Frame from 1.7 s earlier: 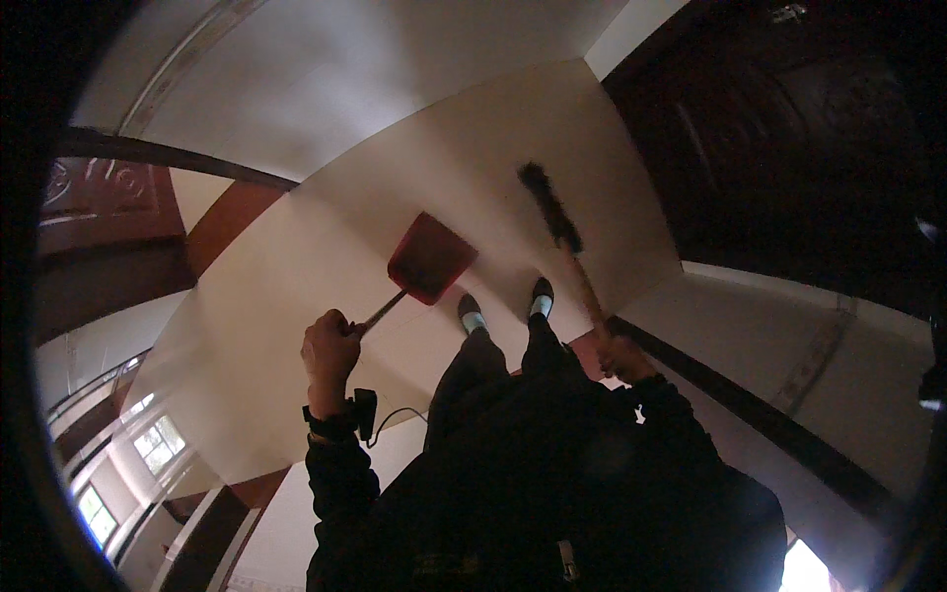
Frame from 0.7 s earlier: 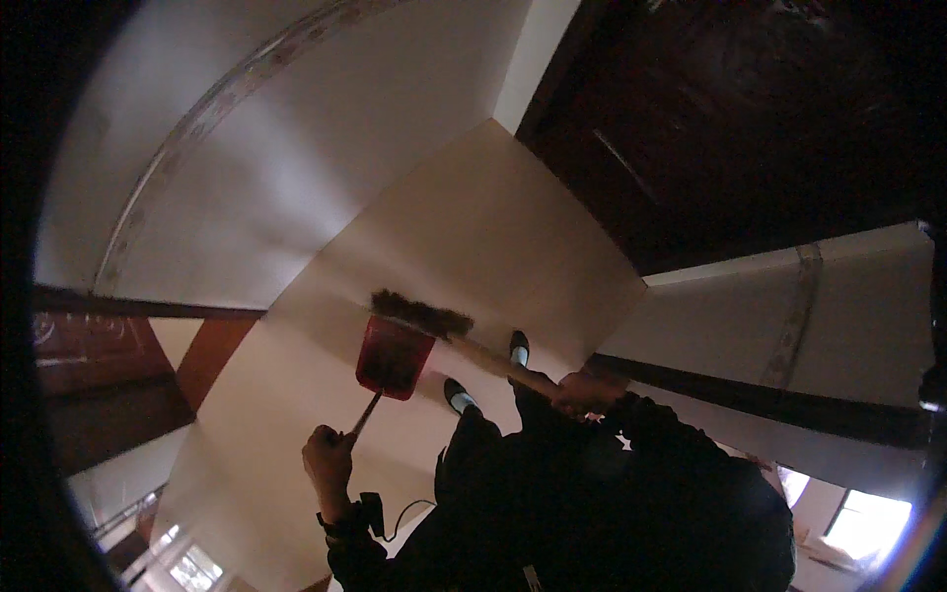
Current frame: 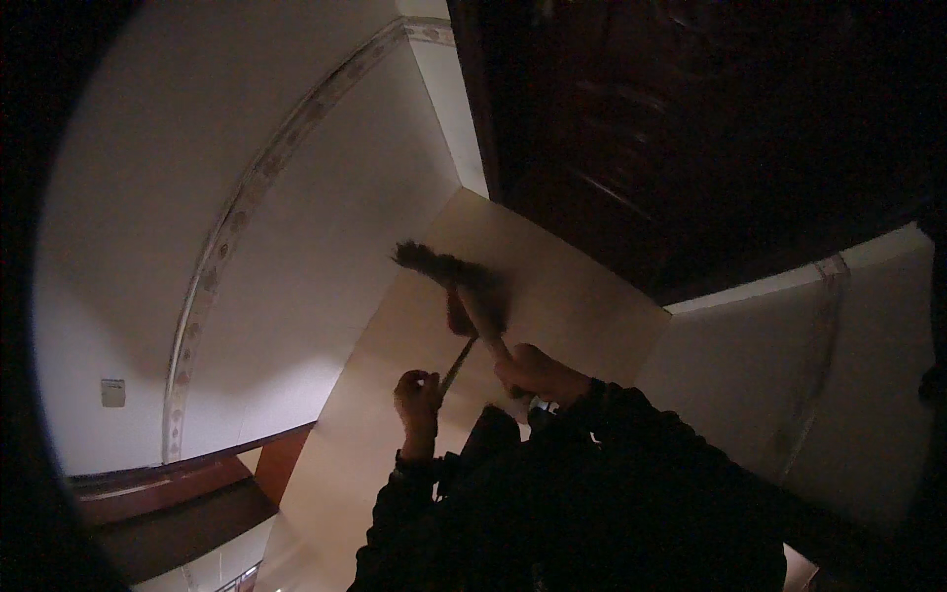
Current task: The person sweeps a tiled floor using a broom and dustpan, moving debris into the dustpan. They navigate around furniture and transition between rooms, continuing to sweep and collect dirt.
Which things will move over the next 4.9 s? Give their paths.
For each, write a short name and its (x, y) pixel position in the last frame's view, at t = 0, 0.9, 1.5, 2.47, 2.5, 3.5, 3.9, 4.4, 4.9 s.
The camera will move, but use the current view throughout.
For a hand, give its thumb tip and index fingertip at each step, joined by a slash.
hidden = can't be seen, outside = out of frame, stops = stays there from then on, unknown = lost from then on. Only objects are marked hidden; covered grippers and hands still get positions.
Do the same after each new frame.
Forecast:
wooden-handled broom: (468, 296) (432, 361) (422, 467) (454, 411) (459, 412) (567, 279) (641, 162) (648, 102) (613, 44)
red long-handled dustpan: (479, 314) (473, 302) (443, 382) (504, 330) (509, 329) (587, 207) (650, 128) (665, 89) (625, 36)
dark red wooden door: (695, 118) (695, 118) (695, 118) (805, 135) (798, 136) (789, 130) (799, 144) (824, 192) (836, 177)
left hand: (436, 376)/(431, 378) (420, 475)/(409, 473) (458, 526)/(452, 485) (447, 462)/(443, 440) (454, 462)/(450, 442) (563, 358)/(575, 333) (648, 204)/(651, 183) (640, 121)/(645, 109) (617, 52)/(620, 51)
right hand: (497, 370)/(508, 383) (494, 477)/(506, 486) (418, 533)/(431, 521) outside outside outside (688, 6)/(696, 14) (733, 37)/(739, 46) (758, 62)/(765, 70)

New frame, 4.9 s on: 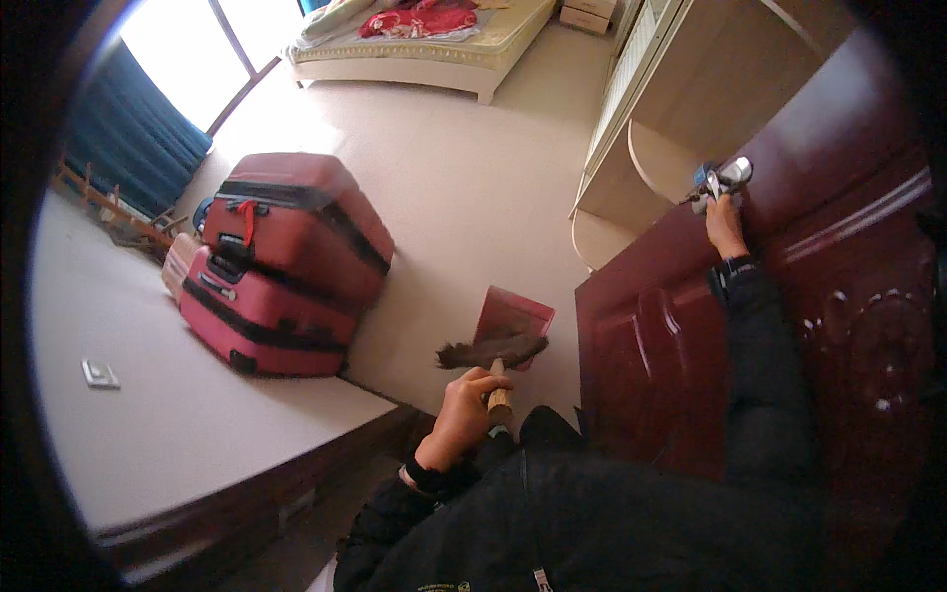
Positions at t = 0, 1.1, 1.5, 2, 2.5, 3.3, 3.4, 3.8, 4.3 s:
wooden-handled broom: (497, 367) (497, 139) (512, 87) (551, 159) (550, 198) (546, 373) (548, 362) (518, 247) (478, 142)
red long-handled dustpan: (512, 324) (505, 130) (489, 128) (491, 145) (495, 182) (490, 162) (488, 160) (468, 145) (432, 123)
dark red wooden door: (799, 348) (714, 198) stops
left hand: (508, 395)/(512, 383) (496, 160)/(496, 144) (464, 142)/(466, 138) (426, 135)/(429, 133) (408, 128)/(411, 121) (414, 126)/(421, 121) (410, 124)/(416, 118) (380, 115)/(383, 108) (364, 120)/(365, 113)
right hand: (708, 197)/(716, 202) (510, 128)/(509, 120) (559, 87)/(564, 87) (546, 180)/(555, 177) (519, 211)/(525, 216) (543, 379)/(542, 381) (551, 361)/(551, 365) (475, 240)/(477, 241) (464, 152)/(468, 155)

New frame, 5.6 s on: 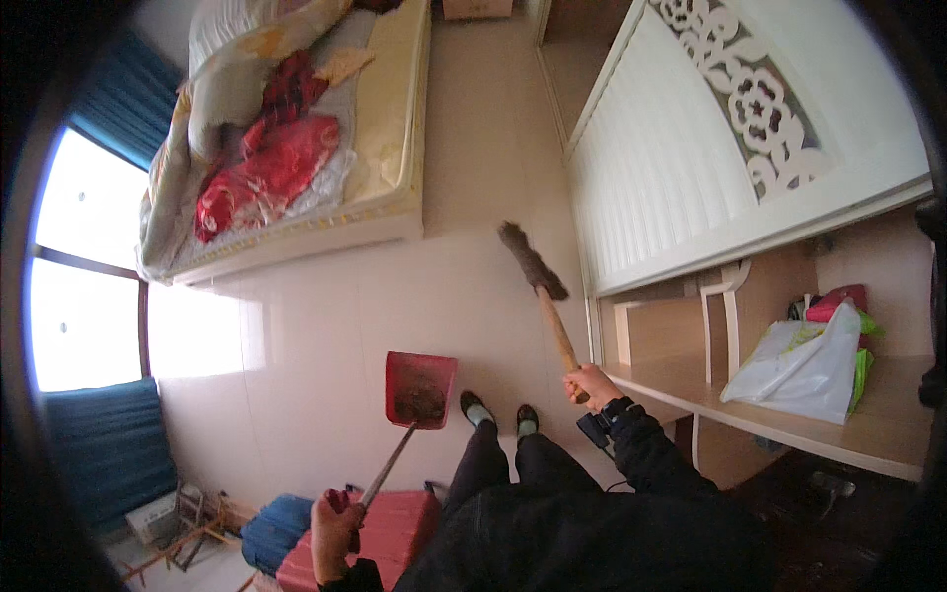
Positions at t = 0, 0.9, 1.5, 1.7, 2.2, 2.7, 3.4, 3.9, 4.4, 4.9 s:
wooden-handled broom: (545, 299) (549, 97) (541, 24) (545, 19) outside outside (493, 56) (525, 43) outside outside
red long-handled dustpan: (419, 394) (500, 77) outside outside outside outside outside outside outside outside
left hand: (359, 507)/(349, 511) (427, 126)/(416, 129) (424, 18)/(416, 21) outside outside outside outside outside outside outside
right hand: (566, 377)/(571, 381) (589, 165)/(592, 172) (563, 56)/(560, 61) (558, 41)/(557, 45) (533, 12)/(535, 13) outside (427, 55)/(411, 56) (438, 35)/(419, 39) outside outside

